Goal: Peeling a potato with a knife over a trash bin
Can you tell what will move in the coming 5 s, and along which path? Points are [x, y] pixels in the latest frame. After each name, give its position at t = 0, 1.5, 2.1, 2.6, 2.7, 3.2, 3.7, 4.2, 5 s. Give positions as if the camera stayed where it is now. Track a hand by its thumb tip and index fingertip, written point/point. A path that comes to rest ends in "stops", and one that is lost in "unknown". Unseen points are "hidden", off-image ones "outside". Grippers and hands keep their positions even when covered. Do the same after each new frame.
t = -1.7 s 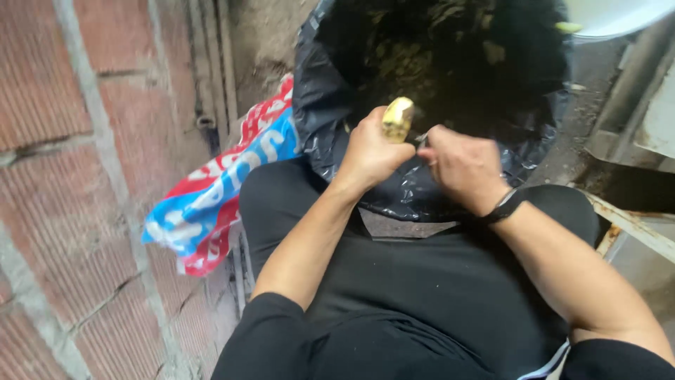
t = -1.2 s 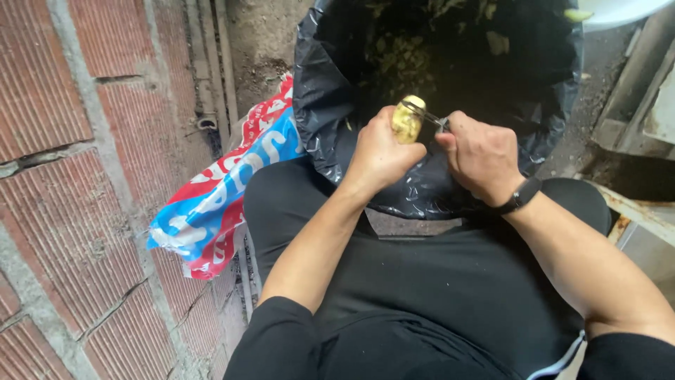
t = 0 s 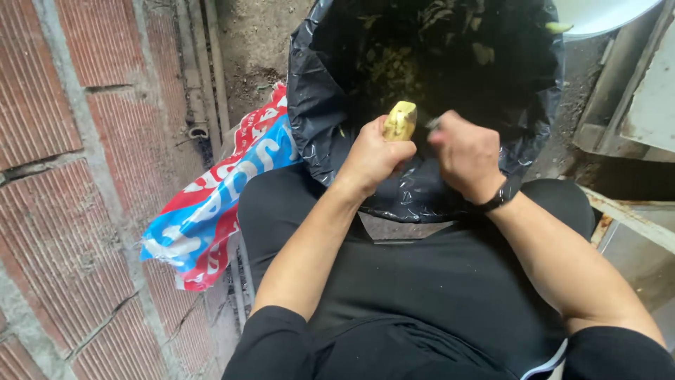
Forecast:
yellow potato: [400, 122] [400, 121] [397, 106] [401, 118] [397, 122] [405, 115] [398, 118] [406, 126] [396, 124]
metal peeler knife: [432, 125] [426, 131] [449, 98] [426, 128] [421, 128] [427, 129] [434, 115] [446, 105] [441, 117]
left hand: [414, 149]/[410, 136] [413, 149]/[409, 137] [419, 127]/[400, 77] [414, 150]/[413, 94] [409, 153]/[408, 102] [415, 138]/[403, 102] [420, 137]/[396, 84] [419, 150]/[410, 108] [412, 147]/[407, 128]
right hand: [434, 131]/[445, 133] [424, 147]/[444, 143] [448, 109]/[448, 103] [422, 142]/[441, 131] [417, 138]/[438, 130] [424, 139]/[445, 138] [433, 128]/[443, 126] [438, 118]/[459, 122] [435, 129]/[457, 129]

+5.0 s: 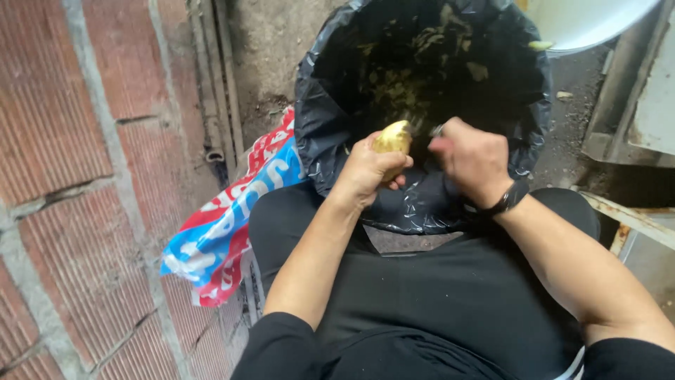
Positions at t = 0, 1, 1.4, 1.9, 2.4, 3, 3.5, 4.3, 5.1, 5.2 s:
yellow potato: [392, 139] [391, 144] [394, 137] [401, 157] [392, 139] [400, 142] [392, 143] [396, 145] [419, 165] [427, 158]
metal peeler knife: [436, 132] [434, 126] [433, 124] [427, 119] [416, 147] [436, 122] [430, 128] [425, 147] [415, 136] [403, 131]
left hand: [409, 160]/[403, 143] [406, 161]/[399, 140] [413, 163]/[405, 141] [425, 170]/[413, 134] [414, 164]/[402, 137] [414, 169]/[404, 135] [405, 168]/[406, 139] [415, 177]/[406, 144] [422, 189]/[412, 154] [436, 188]/[424, 153]
right hand: [430, 143]/[451, 143] [426, 141]/[450, 143] [429, 143]/[443, 152] [431, 124]/[438, 140] [416, 149]/[438, 150] [436, 135]/[447, 144] [428, 141]/[444, 150] [422, 160]/[441, 158] [420, 143]/[437, 148] [417, 144]/[432, 148]

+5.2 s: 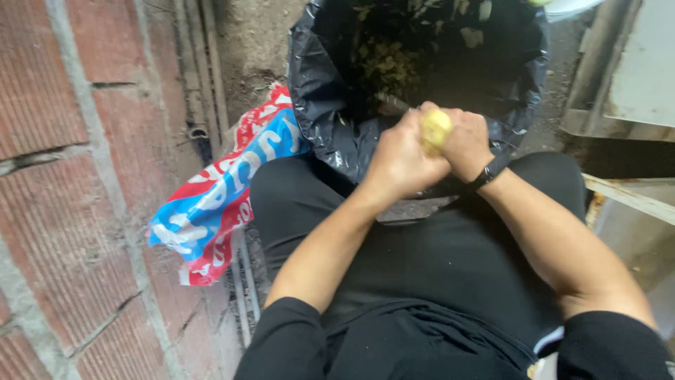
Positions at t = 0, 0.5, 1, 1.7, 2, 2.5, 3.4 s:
yellow potato: [435, 132] [423, 103] [408, 101] [396, 104] [396, 106] [398, 110] [458, 28]
metal peeler knife: [407, 108] [439, 126] [465, 90] [417, 123] [414, 123] [462, 73] [429, 74]
left hand: [444, 162]/[430, 128] [439, 137]/[433, 97] [414, 87]/[414, 73] [379, 77]/[400, 85] [381, 81]/[399, 91] [392, 79]/[404, 94] [444, 50]/[411, 0]
right hand: [421, 122]/[435, 126] [437, 145]/[448, 127] [467, 94]/[464, 117] [418, 141]/[426, 120] [409, 142]/[426, 121] [459, 78]/[467, 96] [432, 86]/[425, 91]

